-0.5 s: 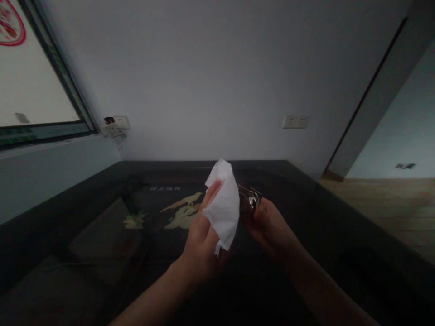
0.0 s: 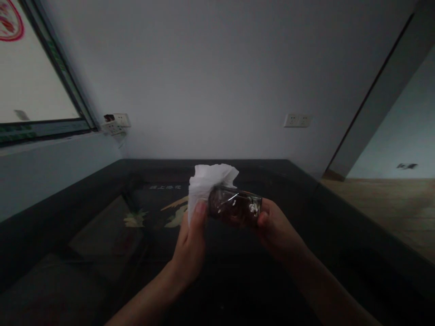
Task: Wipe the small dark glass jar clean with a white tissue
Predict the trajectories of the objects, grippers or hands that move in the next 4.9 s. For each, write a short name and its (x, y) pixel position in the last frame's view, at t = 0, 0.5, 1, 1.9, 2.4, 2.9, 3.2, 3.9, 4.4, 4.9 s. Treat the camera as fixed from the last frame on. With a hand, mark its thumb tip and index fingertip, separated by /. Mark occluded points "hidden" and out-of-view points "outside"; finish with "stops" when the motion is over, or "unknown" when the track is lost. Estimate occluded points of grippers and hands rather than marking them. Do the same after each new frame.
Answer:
small dark glass jar: (235, 206) (235, 207) (244, 195) (247, 188) (257, 181) (239, 198) (234, 199) (242, 201) (231, 201) (226, 196)
white tissue: (206, 185) (205, 191) (203, 197) (209, 201) (212, 204) (208, 188) (202, 184) (203, 184) (204, 184) (203, 188)
right hand: (260, 219)/(225, 195) (260, 218)/(225, 198) (270, 201)/(238, 191) (267, 202)/(235, 191) (276, 184)/(251, 178) (247, 204)/(230, 195) (249, 207)/(229, 198) (249, 204)/(230, 193) (249, 208)/(234, 186) (239, 197)/(240, 190)

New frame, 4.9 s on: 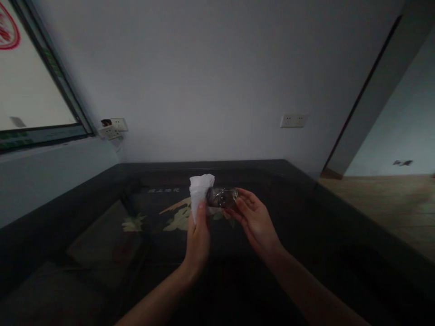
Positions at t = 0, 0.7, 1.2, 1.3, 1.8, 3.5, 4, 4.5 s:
small dark glass jar: (222, 197) (228, 203) (222, 199) (223, 201) (228, 197) (234, 197) (236, 195) (237, 203)
white tissue: (200, 190) (213, 191) (200, 185) (199, 187) (199, 187) hidden hidden (217, 193)
left hand: (201, 202)/(208, 196) (219, 212)/(222, 197) (194, 191)/(206, 190) (196, 193)/(208, 193) (201, 204)/(212, 216) unknown
right hand: (235, 198)/(236, 191) (228, 204)/(224, 195) (233, 203)/(224, 195) (234, 206)/(223, 196) (241, 206)/(231, 189) (245, 197)/(229, 192) (250, 196)/(231, 192) (241, 202)/(229, 194)

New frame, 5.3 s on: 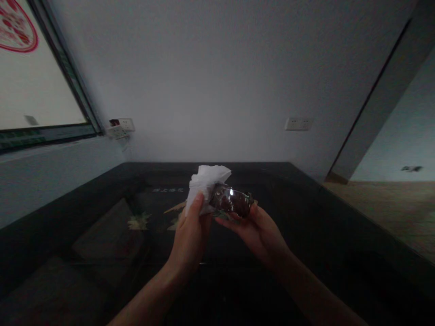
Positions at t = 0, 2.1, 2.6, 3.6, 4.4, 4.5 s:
small dark glass jar: (233, 202) (266, 212) (246, 221) (247, 205) (262, 188) (259, 189)
white tissue: (206, 185) (238, 217) (228, 195) (227, 197) (248, 217) (246, 217)
left hand: (201, 190)/(208, 187) (234, 245)/(216, 244) (232, 222)/(240, 232) (228, 209)/(234, 193) (244, 245)/(267, 215) (242, 239)/(264, 210)
right hand: (252, 204)/(234, 196) (275, 213)/(247, 184) (247, 228)/(241, 193) (265, 202)/(247, 186) (267, 197)/(252, 185) (254, 203)/(246, 187)

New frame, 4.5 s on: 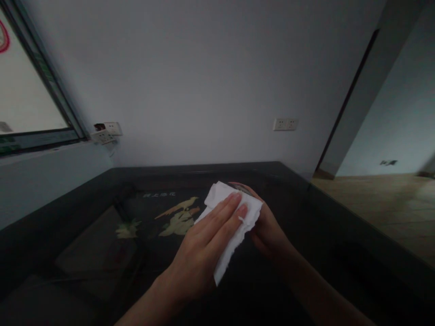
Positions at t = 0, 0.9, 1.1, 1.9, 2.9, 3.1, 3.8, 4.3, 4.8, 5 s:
small dark glass jar: (243, 189) (244, 191) (244, 206) (246, 203) (237, 210) (240, 204) (245, 199) (242, 204) (229, 221) (235, 218)
white tissue: (230, 217) (236, 216) (225, 212) (224, 208) (218, 207) (218, 209) (219, 210) (224, 212) (213, 201) (219, 209)
left hand: (227, 239)/(246, 210) (233, 250)/(247, 220) (228, 242)/(241, 206) (222, 234)/(231, 201) (220, 227)/(233, 197) (219, 226)/(232, 200) (221, 228)/(236, 202) (225, 234)/(239, 204) (212, 216)/(223, 193) (217, 235)/(229, 199)
right hand: (239, 204)/(232, 188) (259, 194)/(239, 184) (247, 207)/(231, 188) (257, 201)/(239, 184) (244, 207)/(230, 189) (252, 194)/(236, 186) (257, 192)/(240, 182) (243, 200)/(230, 191) (235, 218)/(225, 194) (237, 215)/(225, 193)

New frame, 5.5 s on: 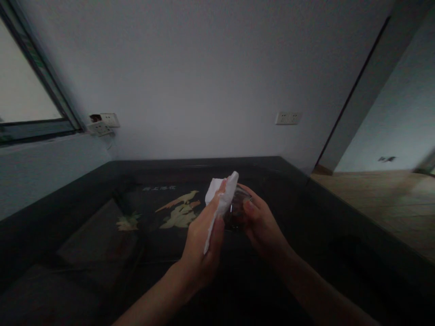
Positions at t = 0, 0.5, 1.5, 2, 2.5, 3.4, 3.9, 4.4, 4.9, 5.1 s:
small dark glass jar: (238, 207) (252, 188) (240, 205) (255, 195) (249, 191) (258, 205) (284, 214) (274, 226) (271, 228) (270, 228)
white tissue: (222, 196) (236, 205) (220, 196) (224, 203) (215, 197) (203, 190) (223, 207) (243, 235) stops
left hand: (221, 218)/(232, 186) (236, 242)/(250, 214) (216, 217)/(229, 187) (219, 224)/(237, 193) unknown
right hand: (242, 200)/(229, 187) (266, 179)/(243, 186) (257, 186)/(230, 195) (277, 175)/(246, 180) (263, 182)/(238, 188) (280, 188)/(253, 189) (292, 209)/(283, 198) (265, 234)/(269, 213) (263, 233)/(266, 212) (261, 234)/(263, 212)

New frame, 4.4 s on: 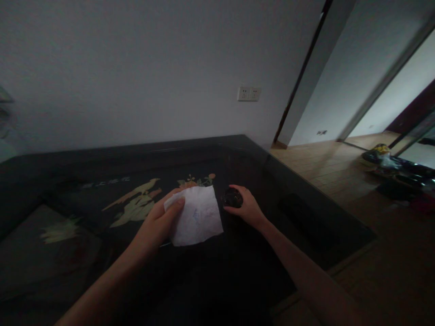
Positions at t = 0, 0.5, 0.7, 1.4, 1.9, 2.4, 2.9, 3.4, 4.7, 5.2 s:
white tissue: (197, 215) (195, 215) (196, 216) (201, 222) (205, 232) (232, 255) (242, 245) (251, 234) (246, 237) (244, 238)
left hand: (187, 196)/(192, 190) (186, 195)/(193, 190) (188, 196)/(194, 191) (197, 203)/(203, 197) (207, 211)/(211, 206) (216, 229)/(216, 208) (246, 264)/(258, 242) (263, 248)/(266, 227) (238, 270)/(250, 251) (188, 232)/(201, 238)
right hand: (225, 208)/(229, 188) (224, 207)/(227, 188) (223, 208)/(225, 188) (222, 209)/(224, 188) (222, 209)/(224, 186) (222, 210)/(225, 185) (247, 180)/(243, 177) (252, 178)/(246, 179) outside (162, 310)/(186, 307)

